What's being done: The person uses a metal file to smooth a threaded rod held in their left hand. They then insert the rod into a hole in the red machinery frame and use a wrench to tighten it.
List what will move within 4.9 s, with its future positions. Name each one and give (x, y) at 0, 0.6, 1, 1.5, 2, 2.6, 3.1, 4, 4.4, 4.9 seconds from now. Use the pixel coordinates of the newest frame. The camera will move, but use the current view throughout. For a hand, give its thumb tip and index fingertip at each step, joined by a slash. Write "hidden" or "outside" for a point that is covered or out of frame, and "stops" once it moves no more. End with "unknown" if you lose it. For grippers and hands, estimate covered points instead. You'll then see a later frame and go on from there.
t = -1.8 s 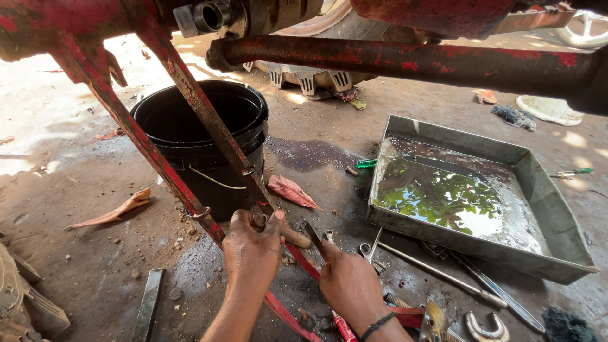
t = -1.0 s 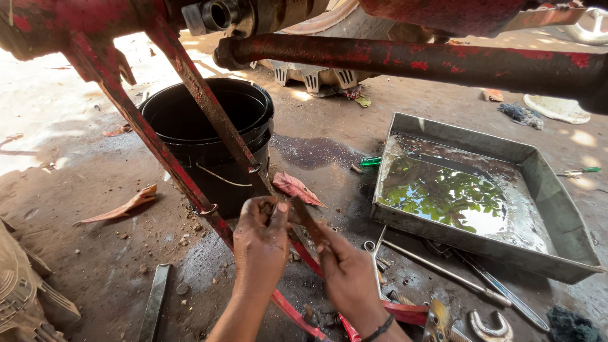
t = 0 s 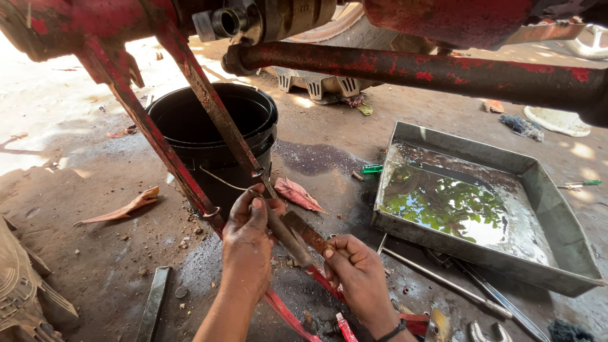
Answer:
rusty threaded rod: (284, 234) (285, 229) (283, 219) (287, 226) (287, 228) (291, 238) (292, 224) (291, 227) stops
flat metal file: (307, 233) (296, 224) (296, 229) (299, 234) (300, 233) (323, 223) (317, 228) (328, 225) (321, 235) (321, 237)
left hand: (258, 202)/(263, 190) (276, 204)/(264, 207) (273, 204)/(259, 213) (279, 205)/(269, 217) (277, 207)/(267, 216) (284, 214)/(264, 196) (285, 211)/(272, 214) (281, 210)/(264, 218) stops
right hand: (330, 253)/(325, 255) (318, 260)/(315, 237) (316, 264)/(313, 240) (317, 264)/(315, 240) (317, 266)/(319, 240) (333, 251)/(334, 224) (324, 258)/(324, 226) (335, 258)/(335, 227) (331, 264)/(327, 230) (337, 261)/(330, 236)

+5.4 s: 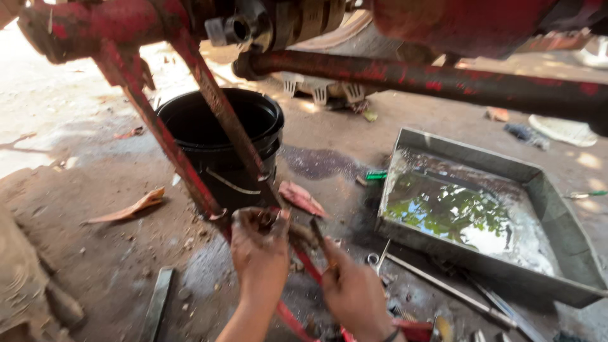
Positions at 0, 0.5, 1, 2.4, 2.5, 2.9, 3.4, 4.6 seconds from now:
flat metal file: (318, 236) (314, 234) (311, 232) (303, 231) (306, 235) (315, 242) (321, 235) (308, 232)
left hand: (286, 211)/(269, 215) (287, 214)/(267, 217) (284, 216)/(267, 223) (284, 228)/(270, 215) (285, 227)/(273, 214) (290, 227)/(270, 228) (287, 223)/(263, 230) (296, 228)/(281, 231)
right hand: (332, 269)/(327, 233) (335, 266)/(331, 239) (332, 265)/(328, 237) (327, 271)/(318, 243) (324, 273)/(319, 244) (335, 274)/(329, 245) (335, 270)/(332, 240) (324, 275)/(322, 238)

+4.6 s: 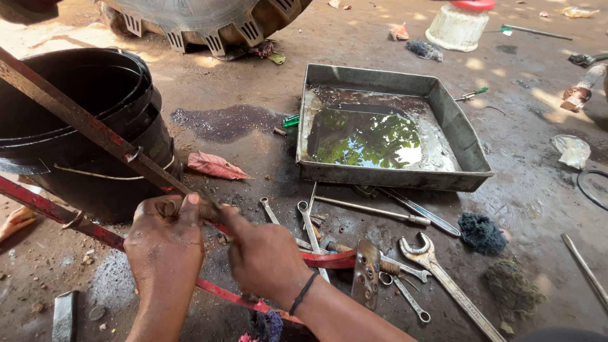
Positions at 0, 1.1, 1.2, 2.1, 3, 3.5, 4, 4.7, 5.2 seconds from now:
rusty threaded rod: (190, 207) (201, 210) (194, 208) (186, 209) (185, 209) (175, 207) (178, 204) (174, 205) (179, 203)
flat metal file: (211, 203) (237, 209) (222, 202) (222, 207) (219, 204) (205, 212) (214, 199) (237, 205) (205, 203)
left hand: (195, 203)/(180, 211) (191, 210)/(174, 200) (193, 206)/(178, 199) (186, 198)/(171, 210) (175, 195)/(176, 207) (154, 188)/(157, 197) (176, 195)/(171, 192) (142, 182)/(153, 194) (188, 195)/(181, 189)
right hand: (238, 243)/(229, 206) (254, 232)/(240, 204) (245, 231)/(232, 196) (246, 234)/(230, 200) (238, 229)/(223, 203) (235, 244)/(215, 210) (237, 226)/(225, 191) (250, 223)/(239, 194) (230, 234)/(215, 202)

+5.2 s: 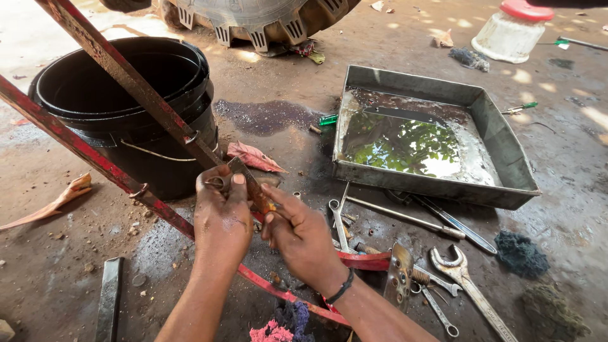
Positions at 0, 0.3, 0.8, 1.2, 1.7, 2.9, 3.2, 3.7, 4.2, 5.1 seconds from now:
rusty threaded rod: (228, 184) (226, 185) (223, 184) (231, 187) (223, 182) (222, 189) (224, 185) (234, 186) (240, 195) (208, 196)
flat metal file: (252, 186) (270, 187) (256, 190) (275, 195) (269, 198) (257, 190) (253, 189) (274, 170) (262, 186) (249, 203)
left hand: (238, 177)/(230, 171) (226, 171)/(231, 177) (225, 170)/(229, 177) (216, 166)/(225, 178) (226, 177)/(223, 174) (216, 167)/(216, 181) (229, 169)/(234, 180) (215, 159)/(223, 172) (238, 174)/(237, 182) (221, 189)/(211, 202)
right hand: (271, 218)/(261, 187) (292, 213)/(281, 186) (278, 216)/(264, 188) (296, 219)/(282, 200) (282, 214)/(270, 187) (276, 212)/(266, 190) (271, 213)/(266, 189) (296, 197)/(291, 175) (290, 225)/(283, 196) (306, 278)/(303, 274)

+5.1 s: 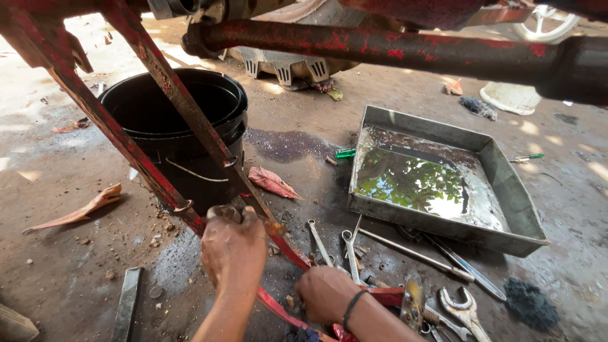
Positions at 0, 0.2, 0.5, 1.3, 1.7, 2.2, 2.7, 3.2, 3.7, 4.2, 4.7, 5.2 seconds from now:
rusty threaded rod: (234, 217) (233, 217) (264, 274) hidden hidden hidden hidden hidden hidden hidden hidden hidden
flat metal file: (271, 226) (273, 228) (273, 259) hidden hidden hidden hidden hidden hidden hidden hidden hidden
small dark bolt: hidden hidden hidden (339, 165) (315, 145) (320, 108) (326, 96) (328, 88) (341, 133) (351, 169) (360, 200) (305, 227)
left hand: (247, 211)/(235, 222) (252, 212)/(242, 222) (262, 241)/(267, 258) (252, 182)/(268, 196) (223, 177)/(263, 192) (222, 178)/(263, 195) (220, 179)/(262, 195) (221, 178)/(263, 195) (221, 179)/(265, 194) (221, 179)/(264, 195) (220, 176)/(263, 194) (298, 222)/(311, 226)
right hand: (315, 307)/(312, 303) (316, 309)/(312, 307) (319, 305)/(310, 301) (368, 144)/(344, 146) (383, 124)/(323, 134) (403, 91)/(321, 93) (413, 82)/(325, 81) (414, 69)/(323, 65) (549, 44)/(427, 40) (587, 53)/(455, 49) (381, 193)/(361, 183) (312, 239)/(311, 231)

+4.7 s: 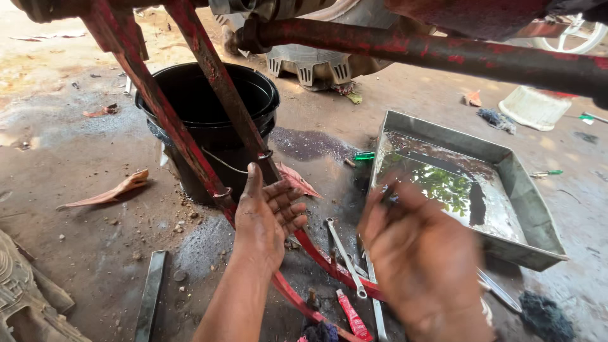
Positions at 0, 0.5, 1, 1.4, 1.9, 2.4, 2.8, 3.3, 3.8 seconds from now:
small dark bolt: (389, 197) (328, 221) hidden hidden hidden (305, 192) (300, 187) hidden hidden
left hand: (252, 167)/(289, 187) (321, 216)/(332, 221) (300, 198)/(304, 201) (307, 196)/(309, 194) (301, 186)/(308, 186) (296, 188)/(302, 191) (287, 182)/(293, 186) (277, 181)/(288, 188) (279, 178)/(281, 180)
right hand: (410, 192)/(392, 180) (334, 233)/(333, 225) (346, 261)/(348, 249) (335, 270)/(336, 260) (338, 274)/(338, 265) (336, 291)/(331, 288) (309, 190)/(308, 191) (292, 192)/(292, 184) (305, 228)/(315, 211)

